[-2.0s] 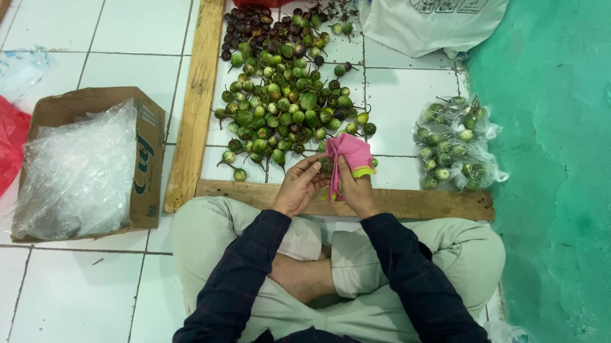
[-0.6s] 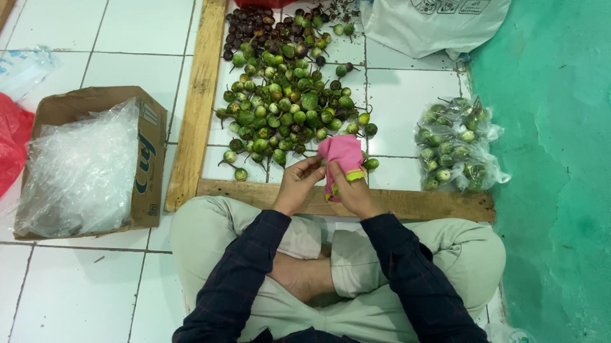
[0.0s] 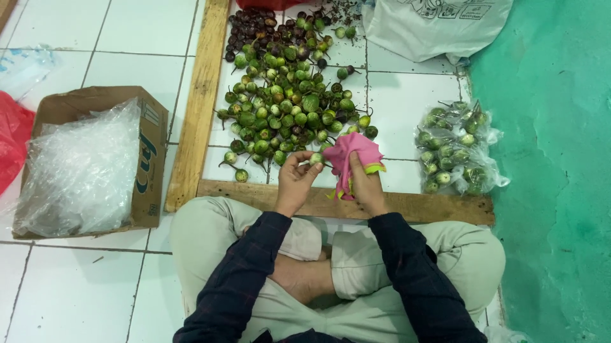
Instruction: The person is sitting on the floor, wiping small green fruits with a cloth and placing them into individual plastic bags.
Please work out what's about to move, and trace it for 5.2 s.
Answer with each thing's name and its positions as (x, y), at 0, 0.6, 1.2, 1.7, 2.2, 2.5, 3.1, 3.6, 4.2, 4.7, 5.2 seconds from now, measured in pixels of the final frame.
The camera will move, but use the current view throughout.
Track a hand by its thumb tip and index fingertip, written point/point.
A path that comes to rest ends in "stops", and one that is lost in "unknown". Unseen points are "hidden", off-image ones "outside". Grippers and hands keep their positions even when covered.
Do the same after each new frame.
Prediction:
pink cloth with yellow trim: (353, 158) (341, 161) (341, 176) (361, 160) (408, 144) (406, 143) (397, 142) (405, 143) (341, 151) (367, 147) (360, 151)
small round green fruit: (316, 159) (315, 160) (314, 179) (314, 194) (316, 196) (317, 198) (318, 200) hidden hidden hidden hidden
small round green fruit: hidden hidden hidden hidden hidden hidden hidden (356, 159) (345, 157) (335, 155) (339, 161)
left hand: (319, 164)/(314, 154) (317, 160)/(314, 154) (324, 175)/(321, 176) (322, 191)/(313, 196) (328, 198)/(314, 195) (350, 183)/(339, 174) (363, 178)/(362, 174) (358, 160)/(352, 155) (333, 162)/(330, 157) (329, 159)/(332, 146) (334, 164)/(337, 153)
right hand: (346, 155)/(352, 151) (337, 176)/(336, 173) (325, 170)/(327, 185) (346, 157)/(351, 155) (398, 138)/(398, 136) (395, 147)/(398, 144) (387, 150)/(390, 152) (394, 145)/(397, 147) (335, 161)/(347, 157) (353, 147)/(354, 143) (350, 157)/(348, 151)

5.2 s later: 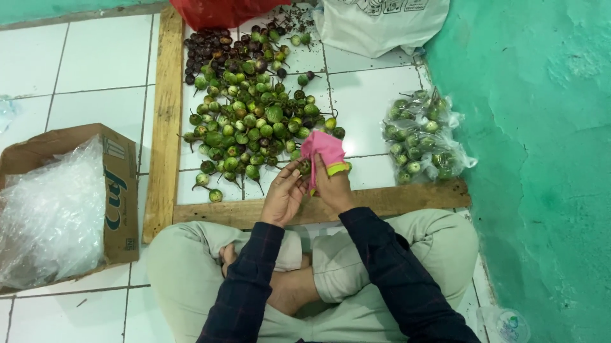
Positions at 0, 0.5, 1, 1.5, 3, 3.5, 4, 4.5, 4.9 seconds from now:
left hand: (299, 170)/(302, 158) (300, 174)/(301, 166) (301, 170)/(297, 157) (294, 166)/(300, 165) (302, 170)/(294, 163) (313, 181)/(307, 167) (305, 173)/(298, 162) stops
right hand: (315, 161)/(313, 155) (308, 164)/(309, 167) (305, 169)/(306, 164) (308, 167)/(304, 166) (301, 176)/(307, 161) (318, 159)/(326, 146) (309, 165)/(311, 163) (314, 162)/(311, 158) (315, 158)/(314, 151)

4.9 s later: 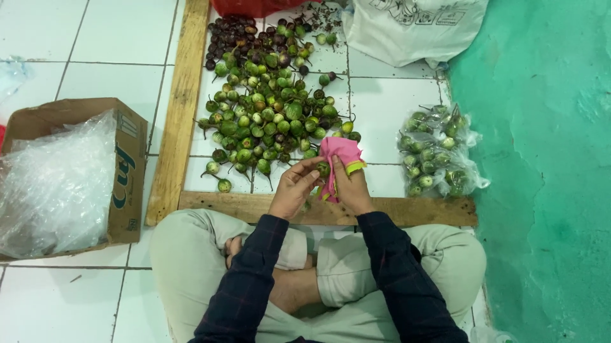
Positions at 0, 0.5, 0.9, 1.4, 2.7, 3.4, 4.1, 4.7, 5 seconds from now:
pink cloth with yellow trim: (341, 158) (337, 159) (331, 159) (343, 160) (336, 159) (307, 181) (332, 181) (329, 179) (341, 170)
small round green fruit: (323, 170) (321, 172) (318, 167) (314, 162) (317, 163) (297, 156) (313, 173) (314, 181) (306, 184)
left hand: (318, 170)/(322, 157) (318, 174)/(320, 163) (323, 179)/(319, 161) (305, 165)/(312, 161) (316, 165)/(318, 161) (290, 158)/(296, 156) (319, 181)/(319, 171) (317, 186)/(314, 175) (307, 186)/(303, 174)
right hand: (333, 159)/(331, 152) (329, 167)/(326, 163) (322, 172)/(321, 160) (330, 159)/(331, 154) (324, 166)/(323, 162) (311, 196)/(302, 183) (325, 175)/(319, 170) (323, 175)/(318, 180) (335, 166)/(331, 174)

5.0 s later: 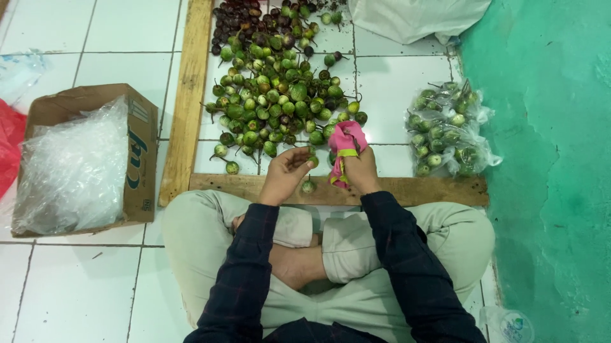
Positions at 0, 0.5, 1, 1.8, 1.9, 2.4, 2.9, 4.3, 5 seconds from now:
pink cloth with yellow trim: (347, 145) (335, 154) (331, 156) (332, 156) (332, 154) (337, 146) (384, 117) (346, 127) (342, 138)
small round green fruit: (312, 161) (292, 182) (293, 186) (294, 192) (298, 186) stops
left hand: (313, 162)/(309, 150) (293, 186)/(292, 183) (295, 186)/(292, 183) (293, 180)/(285, 175) (288, 178)/(280, 172) (278, 154)/(277, 171) (299, 150)/(302, 149) (311, 142)/(309, 128) (316, 144)/(314, 132)
right hand: (340, 141)/(337, 150) (328, 157)/(328, 157) (322, 158)/(326, 158) (328, 154)/(326, 154) (328, 152)/(327, 152) (330, 142)/(334, 142) (387, 111)/(396, 107) (342, 125)/(336, 131) (330, 143)/(333, 142)

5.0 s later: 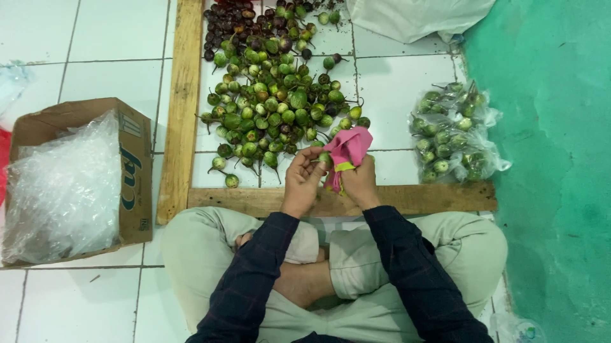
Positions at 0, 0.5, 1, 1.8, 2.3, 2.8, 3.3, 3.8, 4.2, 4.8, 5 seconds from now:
pink cloth with yellow trim: (348, 152) (333, 157) (336, 157) (348, 154) (347, 154) (345, 153) (343, 155) (342, 156) (348, 154) (344, 158) (346, 161)
small round green fruit: (325, 158) hidden hidden (332, 162) (329, 161) (326, 159) (320, 165) (328, 167) (335, 168) hidden hidden
left hand: (323, 162)/(320, 148) (316, 159)/(317, 151) (321, 161)/(322, 151) (330, 166)/(328, 151) (327, 163)/(325, 152) (322, 161)/(324, 150) (330, 170)/(320, 139) (326, 164)/(325, 149) (332, 169)/(333, 153) (332, 166)/(329, 154) (335, 171)/(332, 158)
right hand: (336, 157)/(339, 156) (334, 166)/(324, 173) (330, 161)/(328, 151) (347, 160)/(341, 157) (343, 161)/(337, 153) (338, 160)/(335, 155) (329, 159)/(340, 138) (338, 152)/(336, 151) (343, 156)/(350, 166) (336, 158)/(334, 159) (340, 158)/(340, 155)

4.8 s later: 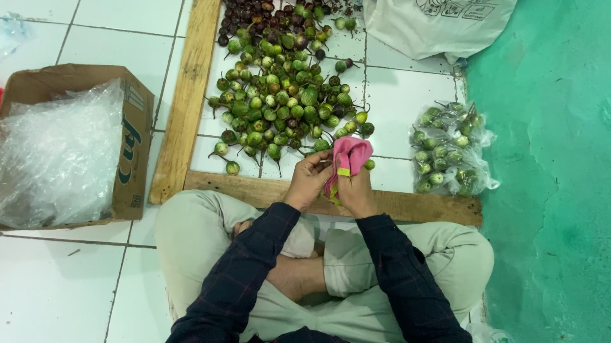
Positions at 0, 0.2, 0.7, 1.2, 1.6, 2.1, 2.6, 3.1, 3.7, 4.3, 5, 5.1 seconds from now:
left hand: (337, 166)/(335, 154) (340, 171)/(338, 158) (338, 160)/(335, 151) (323, 154)/(322, 150) (324, 156)/(328, 148) (323, 154)/(323, 138) (335, 163)/(335, 150) (332, 159)/(332, 149) (331, 155)/(333, 149) (335, 162)/(335, 148) (326, 155)/(329, 144) (323, 152)/(326, 147)
right hand: (342, 159)/(339, 160) (346, 159)/(344, 157) (337, 155)/(334, 155) (335, 167)/(332, 159) (337, 166)/(336, 162) (347, 156)/(339, 145) (348, 158)/(342, 149) (337, 161)/(341, 149) (345, 156)/(347, 154) (338, 159)/(345, 160) (339, 167)/(338, 159) (337, 170)/(333, 161)

